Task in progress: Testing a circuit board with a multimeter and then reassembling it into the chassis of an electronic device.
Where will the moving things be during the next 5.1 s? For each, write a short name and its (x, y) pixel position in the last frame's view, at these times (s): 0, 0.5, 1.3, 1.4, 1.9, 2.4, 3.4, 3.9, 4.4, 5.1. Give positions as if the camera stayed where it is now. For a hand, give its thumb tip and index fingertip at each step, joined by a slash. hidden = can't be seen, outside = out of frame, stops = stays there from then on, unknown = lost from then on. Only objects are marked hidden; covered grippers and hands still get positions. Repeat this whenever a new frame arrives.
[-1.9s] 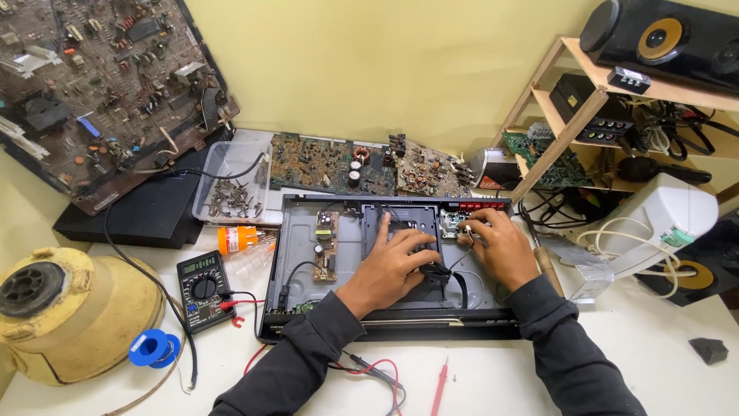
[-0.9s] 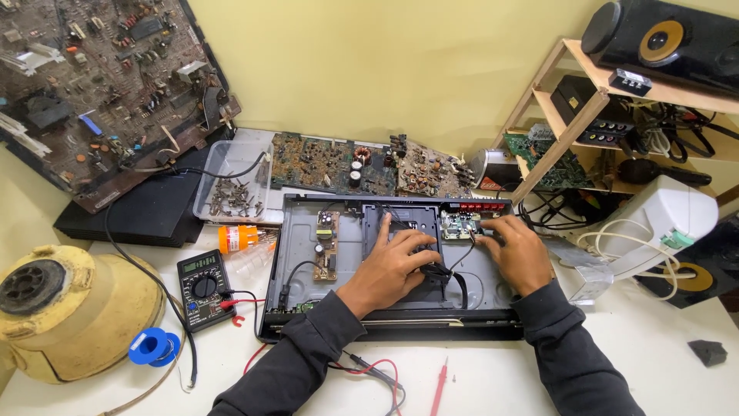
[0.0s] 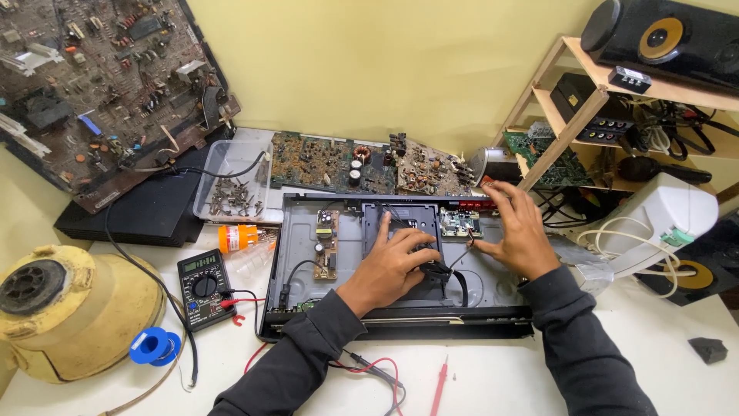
right hand: (474, 243)/(484, 187) (474, 237)/(480, 192) (457, 241)/(468, 193) (459, 239)/(468, 194) (463, 241)/(468, 193) (465, 238)/(468, 193) (473, 240)/(470, 195) stops

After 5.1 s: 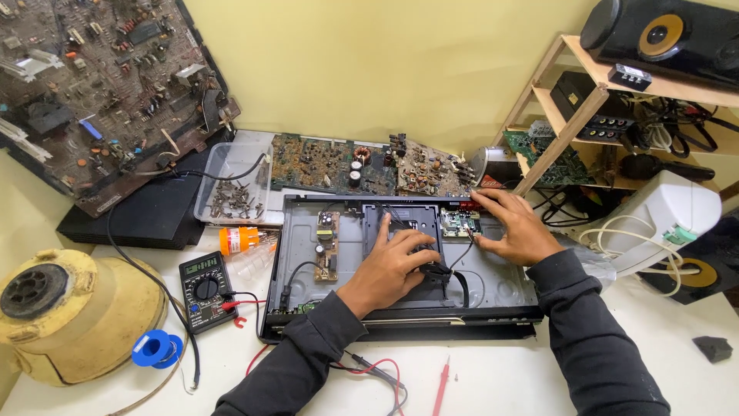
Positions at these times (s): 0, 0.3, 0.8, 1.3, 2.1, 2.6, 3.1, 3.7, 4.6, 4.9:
left hand: (421, 272)/(439, 257) (421, 271)/(439, 257) (420, 270)/(440, 256) (421, 271)/(440, 257) (422, 271)/(440, 254) (425, 269)/(441, 248) (424, 268)/(437, 232) (415, 259)/(423, 246) (411, 263)/(425, 256) (420, 278)/(419, 264)
right hand: (477, 239)/(470, 195) (477, 240)/(470, 195) (474, 243)/(469, 194) (474, 241)/(469, 194) (487, 235)/(475, 196) (448, 286)/(449, 230) (471, 269)/(471, 248) (475, 265)/(495, 225) (480, 243)/(509, 220) (444, 268)/(436, 254)

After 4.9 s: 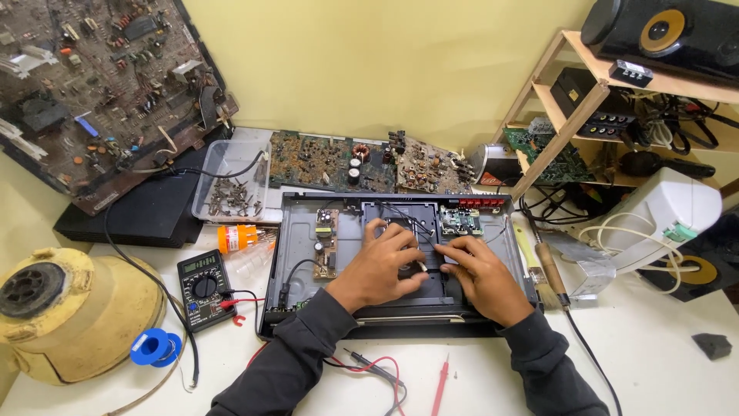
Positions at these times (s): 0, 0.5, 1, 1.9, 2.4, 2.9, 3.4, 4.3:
left hand: (420, 276)/(419, 262) (420, 273)/(422, 258) (422, 270)/(424, 258) (420, 273)/(425, 257) (415, 268)/(426, 245) (317, 220)/(315, 188) (286, 230)/(272, 218) (287, 232)/(273, 230)
right hand: (444, 266)/(436, 252) (443, 265)/(438, 252) (445, 266)/(436, 253) (512, 220)/(527, 214) (463, 240)/(459, 223) (478, 234)/(479, 216) (509, 239)/(525, 224) (509, 242)/(513, 238)

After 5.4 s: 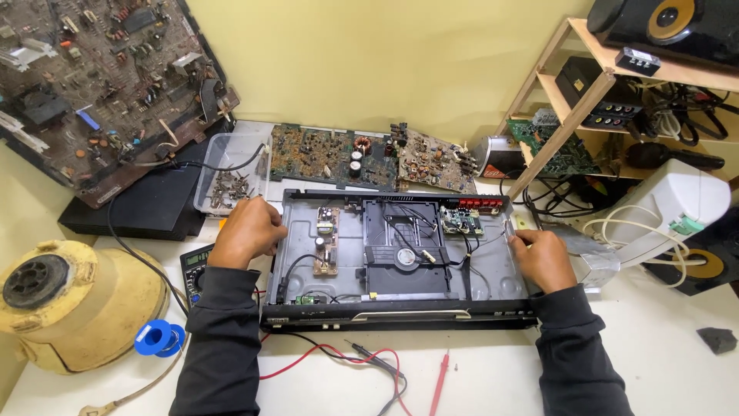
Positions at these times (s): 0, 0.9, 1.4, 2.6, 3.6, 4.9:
left hand: (282, 233)/(281, 231) (280, 249)/(278, 246) (317, 232)/(322, 218) (386, 283)/(405, 247) (377, 293)/(403, 268) (379, 294)/(403, 268)
right hand: (512, 239)/(515, 236) (515, 252)/(521, 243) (507, 221)/(499, 213) (502, 228)/(497, 221) (500, 220)/(498, 207) (502, 222)/(496, 210)

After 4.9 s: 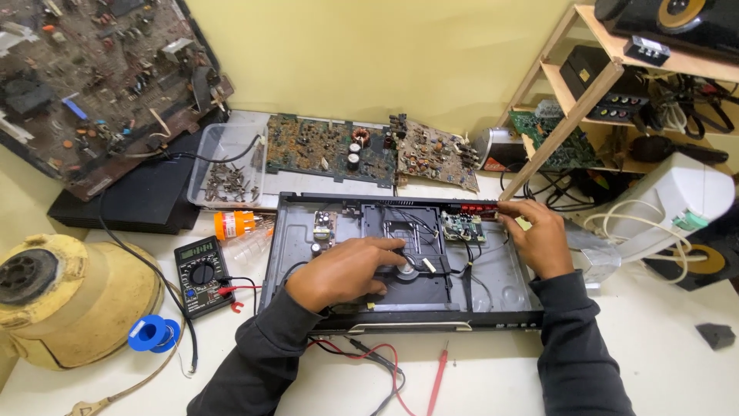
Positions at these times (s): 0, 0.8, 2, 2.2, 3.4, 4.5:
right hand: (503, 218)/(497, 206) (509, 217)/(503, 214) (504, 226)/(506, 215) (502, 223)/(504, 218) (518, 226)/(505, 217) (505, 237)/(490, 228)

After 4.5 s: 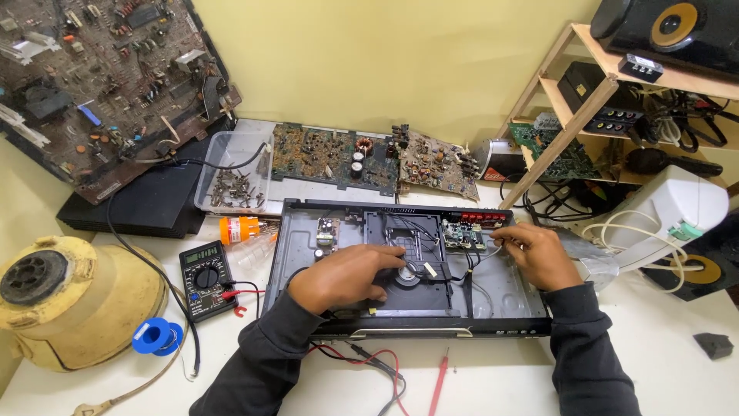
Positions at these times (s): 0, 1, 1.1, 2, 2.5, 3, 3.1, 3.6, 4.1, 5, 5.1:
right hand: (505, 244)/(491, 236) (499, 239)/(488, 229) (503, 242)/(487, 228) (507, 249)/(487, 231) (512, 248)/(493, 224) (516, 242)/(500, 224) (509, 234)/(501, 224) (499, 245)/(496, 238) (501, 239)/(491, 232) (488, 232)/(487, 223) (489, 230)/(488, 222)

